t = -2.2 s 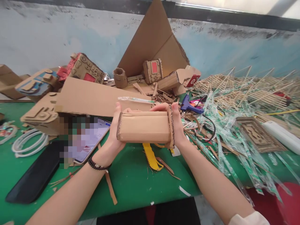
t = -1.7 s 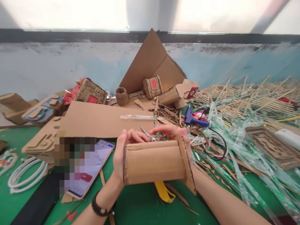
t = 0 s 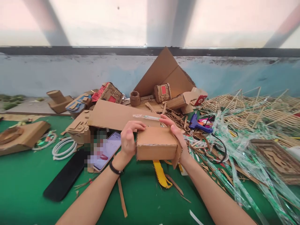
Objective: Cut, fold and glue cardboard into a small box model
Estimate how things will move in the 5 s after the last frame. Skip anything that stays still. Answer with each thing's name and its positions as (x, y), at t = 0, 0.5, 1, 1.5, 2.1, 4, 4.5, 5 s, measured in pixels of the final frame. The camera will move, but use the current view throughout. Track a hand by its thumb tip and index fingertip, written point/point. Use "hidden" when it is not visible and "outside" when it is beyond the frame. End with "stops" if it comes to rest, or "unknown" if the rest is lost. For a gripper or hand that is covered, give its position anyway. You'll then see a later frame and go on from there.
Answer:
small plain cardboard box model: (157, 144) (163, 137) (162, 140) (159, 143) (157, 141) (163, 134) (153, 131) (137, 116)
left hand: (131, 126)/(145, 133) (143, 121)/(153, 126) (143, 121)/(147, 122) (137, 124)/(152, 123) (137, 120)/(144, 122) (146, 126)/(147, 114) (136, 121)/(136, 118) (115, 110)/(125, 110)
right hand: (172, 126)/(160, 122) (188, 127)/(181, 117) (183, 117)/(170, 114) (181, 121)/(168, 115) (179, 119)/(168, 116) (182, 119)/(177, 120) (176, 121)/(170, 114) (165, 140)/(168, 141)

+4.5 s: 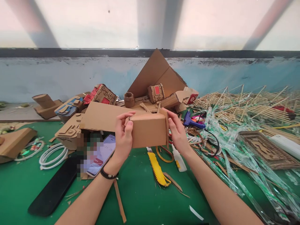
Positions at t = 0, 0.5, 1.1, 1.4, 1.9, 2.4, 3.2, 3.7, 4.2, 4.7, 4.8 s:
small plain cardboard box model: (149, 129) (132, 116) (122, 106) (119, 105) (151, 116) (151, 119) (160, 125) (155, 126) (141, 118) (136, 113) (137, 113)
scissors with red and yellow handles: (163, 150) (163, 150) (162, 139) (169, 125) (182, 117) (179, 119) (180, 120) (179, 121) (178, 119) (167, 126) (168, 126)
left hand: (131, 120)/(131, 117) (109, 111)/(119, 110) (98, 108)/(111, 104) (94, 107)/(107, 103) (143, 129)/(134, 113) (139, 132)/(146, 115) (151, 149)/(148, 113) (154, 152)/(139, 109) (147, 137)/(127, 102) (145, 139)/(125, 103) (144, 139)/(126, 103)
right hand: (170, 118)/(165, 111) (161, 138)/(164, 139) (163, 145)/(167, 141) (164, 131)/(169, 127) (166, 118)/(169, 117) (167, 118)/(169, 122) (167, 117)/(160, 122) (165, 118)/(159, 123) (166, 117)/(167, 121) (160, 134)/(167, 125) (160, 134)/(167, 126)

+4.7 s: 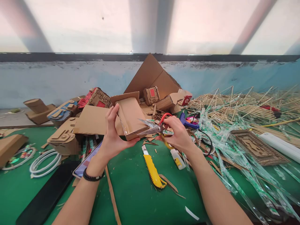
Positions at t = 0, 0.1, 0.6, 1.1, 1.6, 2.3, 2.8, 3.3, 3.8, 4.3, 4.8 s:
small plain cardboard box model: (130, 116) (132, 116) (134, 120) (133, 120) (133, 120) (136, 123) (136, 124) (138, 126) (137, 127) (138, 128) (133, 119)
scissors with red and yellow handles: (160, 128) (160, 128) (160, 130) (165, 125) (161, 131) (161, 133) (162, 133) (159, 135) (158, 135) (155, 137) (163, 127)
left hand: (140, 142)/(119, 106) (140, 142)/(121, 106) (139, 141)/(126, 108) (138, 139)/(125, 107) (136, 140)/(127, 109) (138, 143)/(131, 112) (138, 143)/(132, 112) (139, 144)/(134, 113) (139, 145)/(134, 113) (140, 146)/(136, 115) (138, 140)/(123, 107)
right hand: (155, 136)/(161, 127) (155, 136)/(161, 127) (157, 136)/(162, 129) (163, 129)/(168, 128) (166, 132)/(165, 128) (168, 129)/(165, 130) (167, 130)/(164, 131) (164, 130)/(164, 133) (165, 132)/(162, 134) (163, 133)/(162, 136) (158, 132)/(164, 126)

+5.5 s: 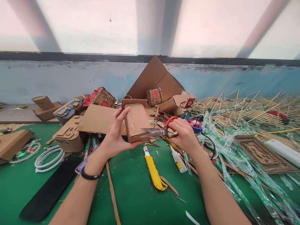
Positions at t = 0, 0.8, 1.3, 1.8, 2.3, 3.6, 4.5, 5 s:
small plain cardboard box model: (136, 121) (137, 124) (135, 122) (139, 125) (136, 122) (144, 117) (135, 113) (138, 114)
scissors with red and yellow handles: (164, 132) (164, 134) (163, 132) (161, 134) (167, 126) (177, 124) (157, 132) (160, 128)
left hand: (141, 142)/(130, 108) (140, 143)/(133, 111) (139, 141)/(131, 110) (141, 144)/(134, 112) (130, 128)/(129, 112) (145, 129)/(141, 121) (123, 118)/(140, 120) (129, 120)/(142, 121)
right hand: (170, 130)/(169, 132) (169, 130)/(169, 134) (162, 135)/(165, 131) (167, 130)/(166, 134) (158, 126)/(160, 132) (161, 124)/(161, 119) (150, 133)/(155, 129) (155, 129)/(160, 129)

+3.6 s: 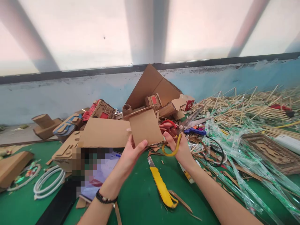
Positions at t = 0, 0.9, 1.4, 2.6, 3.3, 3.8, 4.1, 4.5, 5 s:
small plain cardboard box model: (144, 126) (135, 124) (138, 124) (146, 123) (150, 129) (156, 132) (152, 130) (154, 132) (155, 147)
scissors with red and yellow handles: (179, 131) (159, 141) (162, 137) (168, 133) (181, 126) (187, 126) (186, 126) (179, 126) (176, 130)
left hand: (146, 139)/(142, 130) (123, 131)/(141, 130) (129, 133)/(143, 131) (146, 139)/(126, 124) (143, 137)/(145, 132) (149, 141)/(136, 126) (146, 138)/(136, 126) (149, 142)/(128, 124) (96, 129)/(113, 112)
right hand: (163, 133)/(162, 127) (153, 143)/(157, 138) (158, 138)/(163, 137) (158, 136)/(159, 133) (171, 125)/(168, 127) (175, 124)/(174, 125) (172, 127)/(176, 127) (167, 127)/(169, 131) (162, 146)/(165, 135)

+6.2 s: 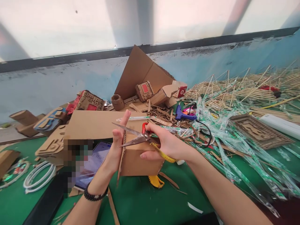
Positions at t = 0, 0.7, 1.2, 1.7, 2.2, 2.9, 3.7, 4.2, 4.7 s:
small plain cardboard box model: (141, 151) (141, 151) (137, 151) (138, 150) (135, 148) (136, 148) (139, 149) (146, 142) (144, 137)
scissors with red and yellow handles: (145, 137) (146, 137) (150, 134) (149, 134) (147, 134) (156, 127) (167, 118) (178, 116) (180, 117)
left hand: (115, 126)/(129, 112) (119, 125)/(127, 110) (112, 131)/(126, 112) (124, 131)/(133, 114) (115, 129)/(123, 111) (110, 119)/(127, 137) (118, 121)/(128, 133) (113, 120)/(127, 132) (145, 142)/(127, 117)
right hand: (140, 164)/(147, 140) (139, 164)/(146, 140) (140, 153)/(145, 135) (141, 157)/(143, 135) (138, 156)/(142, 135) unknown

